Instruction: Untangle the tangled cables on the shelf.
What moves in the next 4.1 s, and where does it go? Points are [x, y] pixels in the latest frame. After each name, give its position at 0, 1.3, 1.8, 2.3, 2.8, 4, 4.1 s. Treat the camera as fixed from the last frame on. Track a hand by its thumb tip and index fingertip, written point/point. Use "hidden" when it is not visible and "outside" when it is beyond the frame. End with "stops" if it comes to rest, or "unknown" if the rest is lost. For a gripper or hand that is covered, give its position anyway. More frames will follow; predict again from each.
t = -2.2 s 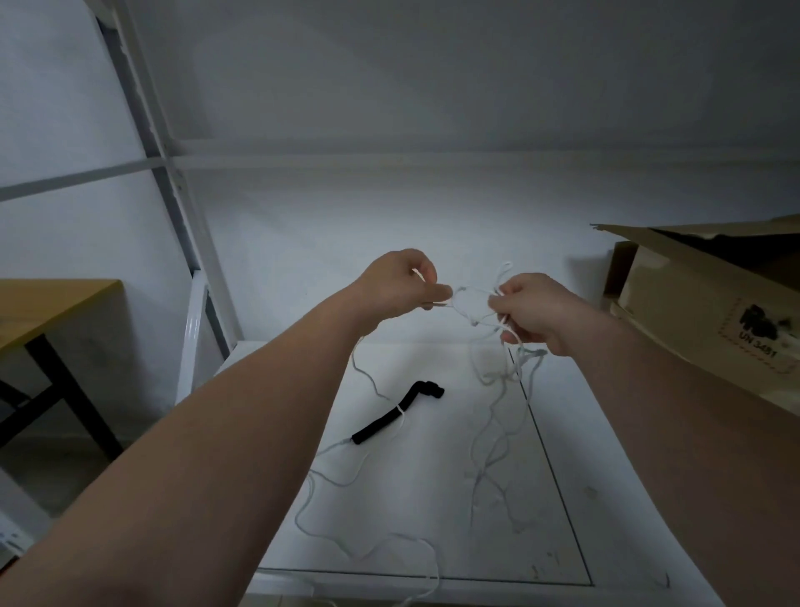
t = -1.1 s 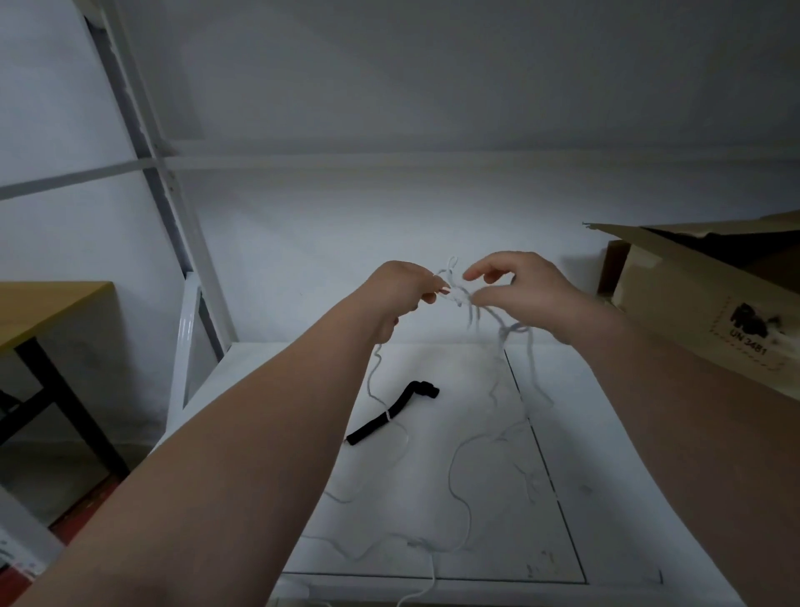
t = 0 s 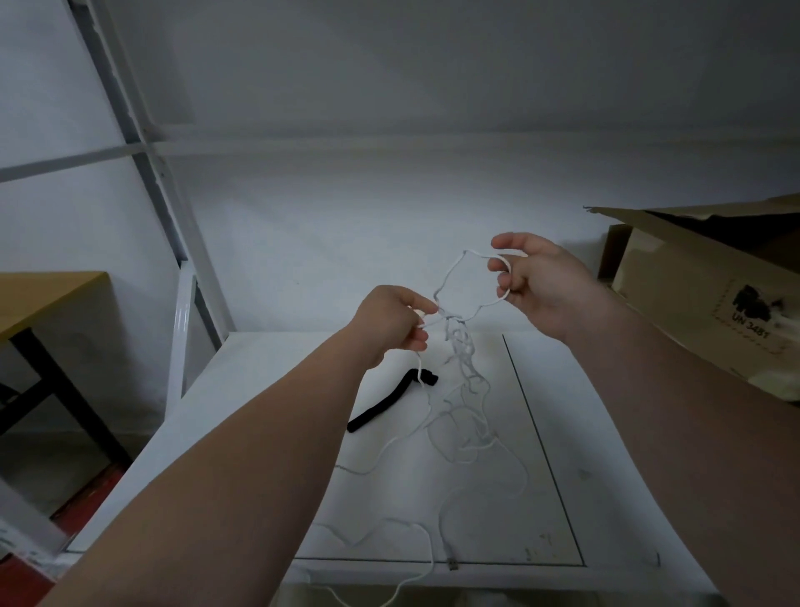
white USB cable: [458, 338] [437, 394] [444, 391] [427, 344] [380, 341] [400, 372] [411, 363]
left hand: [404, 321]/[431, 317] [406, 363]/[428, 348] [417, 355]/[439, 333] [401, 291]/[413, 260] [367, 277]/[368, 251] [402, 338]/[398, 299] [426, 332]/[429, 317]
right hand: [517, 290]/[490, 251] [458, 359]/[452, 351] [455, 383]/[447, 376] [448, 413]/[449, 360] [409, 422]/[410, 414] [418, 340]/[417, 343] [418, 330]/[415, 335]

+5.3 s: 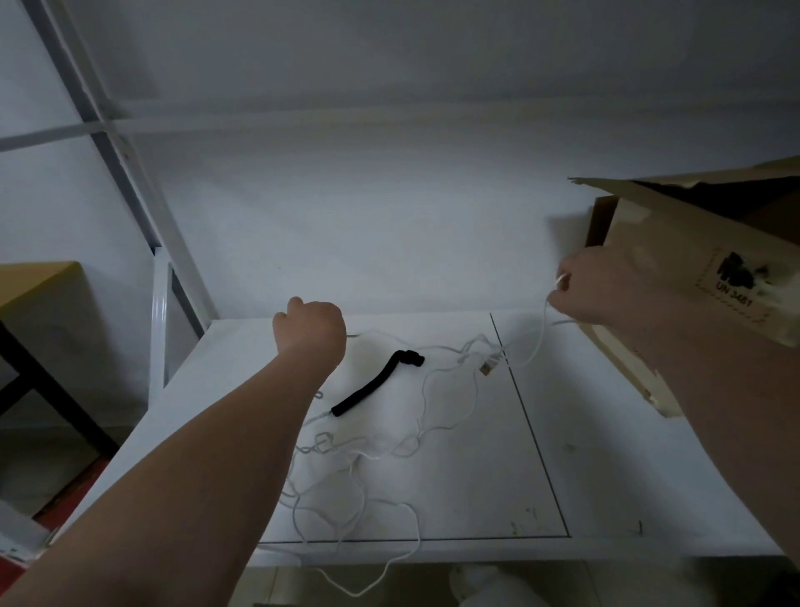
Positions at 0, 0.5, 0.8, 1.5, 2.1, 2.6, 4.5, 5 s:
white USB cable: [460, 357] [467, 359] [457, 352] [439, 327] [473, 346] [441, 332] [429, 356] [430, 372]
left hand: [317, 331]/[328, 330] [454, 367]/[461, 316] [481, 320]/[487, 329] [435, 248]/[451, 269] [469, 257]/[463, 281] [417, 241]/[415, 273] [431, 277]/[429, 293] [361, 281]/[372, 288]
right hand: [552, 276]/[566, 288] [493, 268]/[518, 279] [485, 217]/[494, 214] [472, 305]/[474, 308] [495, 310]/[497, 318] [485, 304]/[484, 307] [439, 290]/[438, 280] [610, 252]/[606, 256]

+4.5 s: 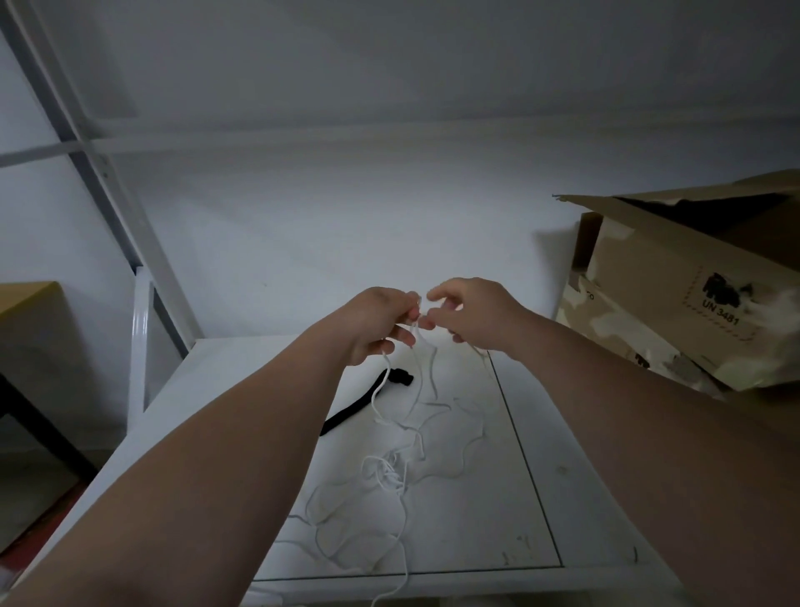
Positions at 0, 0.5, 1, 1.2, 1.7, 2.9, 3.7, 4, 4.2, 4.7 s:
white USB cable: [412, 382] [415, 397] [399, 437] [391, 443] [371, 465] [414, 378] [430, 378] [427, 366] [419, 353] [409, 368]
left hand: [415, 300]/[412, 317] [344, 303]/[355, 311] [324, 316]/[339, 310] [327, 292]/[336, 290] [306, 352]/[303, 338] [411, 343]/[424, 341] [434, 354]/[427, 372] [422, 358]/[430, 357] [417, 335]/[430, 347] [411, 333]/[423, 342]
right hand: [422, 313]/[422, 302] [595, 271]/[591, 275] [542, 315]/[575, 316] [522, 342]/[530, 328] [407, 477]/[407, 480] [472, 323]/[479, 330] [455, 294]/[444, 305] [469, 296]/[461, 313] [462, 311]/[454, 325] [432, 334]/[435, 342]

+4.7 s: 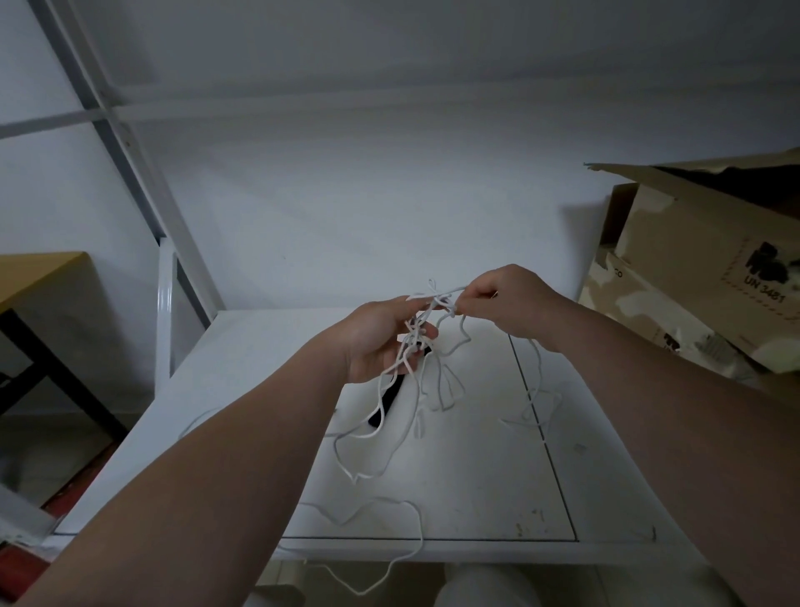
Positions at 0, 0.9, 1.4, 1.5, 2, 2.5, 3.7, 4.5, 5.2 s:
white USB cable: [428, 338] [427, 363] [441, 362] [443, 362] [444, 369] [443, 344] [435, 338] [467, 337] [473, 361]
left hand: [430, 303]/[443, 312] [415, 318]/[444, 312] [425, 344]/[445, 326] [424, 347]/[445, 328] [424, 333]/[439, 329] [411, 313]/[413, 327] [441, 293]/[435, 305] [463, 280]/[469, 294] [404, 223]/[405, 249]
right hand: [452, 304]/[454, 313] [429, 314]/[415, 306] [482, 277]/[485, 280] [498, 275]/[501, 279] [488, 308]/[446, 278] [532, 270]/[534, 273] [457, 254]/[462, 260] [565, 186]/[562, 162] [479, 301]/[480, 320]

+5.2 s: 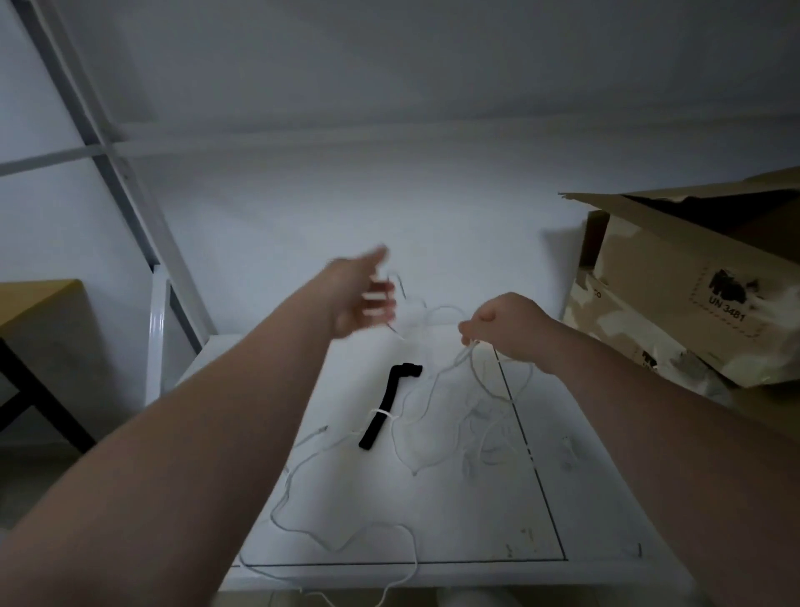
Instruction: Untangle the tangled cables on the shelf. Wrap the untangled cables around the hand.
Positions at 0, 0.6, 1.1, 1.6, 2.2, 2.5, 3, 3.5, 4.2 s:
white USB cable: [456, 382] [452, 382] [435, 398] [438, 402] [436, 419] [436, 428] [439, 426] [443, 426] [438, 422]
left hand: [389, 252]/[390, 276] [341, 236]/[350, 238] [436, 301]/[445, 314] [397, 265]/[407, 272] [396, 263]/[412, 256] [411, 279]/[424, 308] [401, 307]/[419, 316] [351, 253]/[368, 235] [407, 303]/[405, 323]
right hand: [461, 324]/[463, 342] [478, 370]/[487, 374] [466, 246]/[455, 263] [446, 355]/[443, 362] [422, 318]/[413, 275] [438, 290]/[424, 294] [453, 291]/[467, 305] [470, 283]/[467, 287] [419, 297]/[436, 288]

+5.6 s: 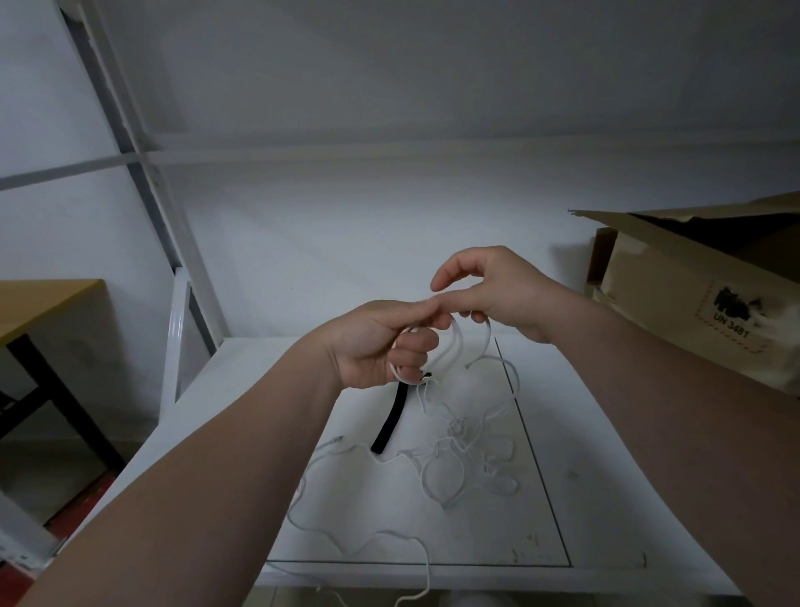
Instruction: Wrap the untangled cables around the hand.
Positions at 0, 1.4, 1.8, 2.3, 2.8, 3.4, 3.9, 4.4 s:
white USB cable: [452, 407] [414, 312] [398, 288] [397, 328] [383, 337] [393, 298] [365, 304] [391, 336]
left hand: [437, 297]/[441, 326] [276, 211]/[360, 221] [250, 222]/[310, 232] [343, 229]/[377, 270] [371, 251]/[398, 278] [355, 202]/[473, 244] [300, 229]/[340, 243] [395, 254]/[373, 269]
right hand: [428, 305]/[433, 292] [474, 288]/[486, 308] [481, 298]/[483, 310] [452, 370]/[455, 371] [410, 379]/[417, 396] [439, 274]/[449, 296] [438, 354]/[415, 357] [449, 334]/[455, 342]

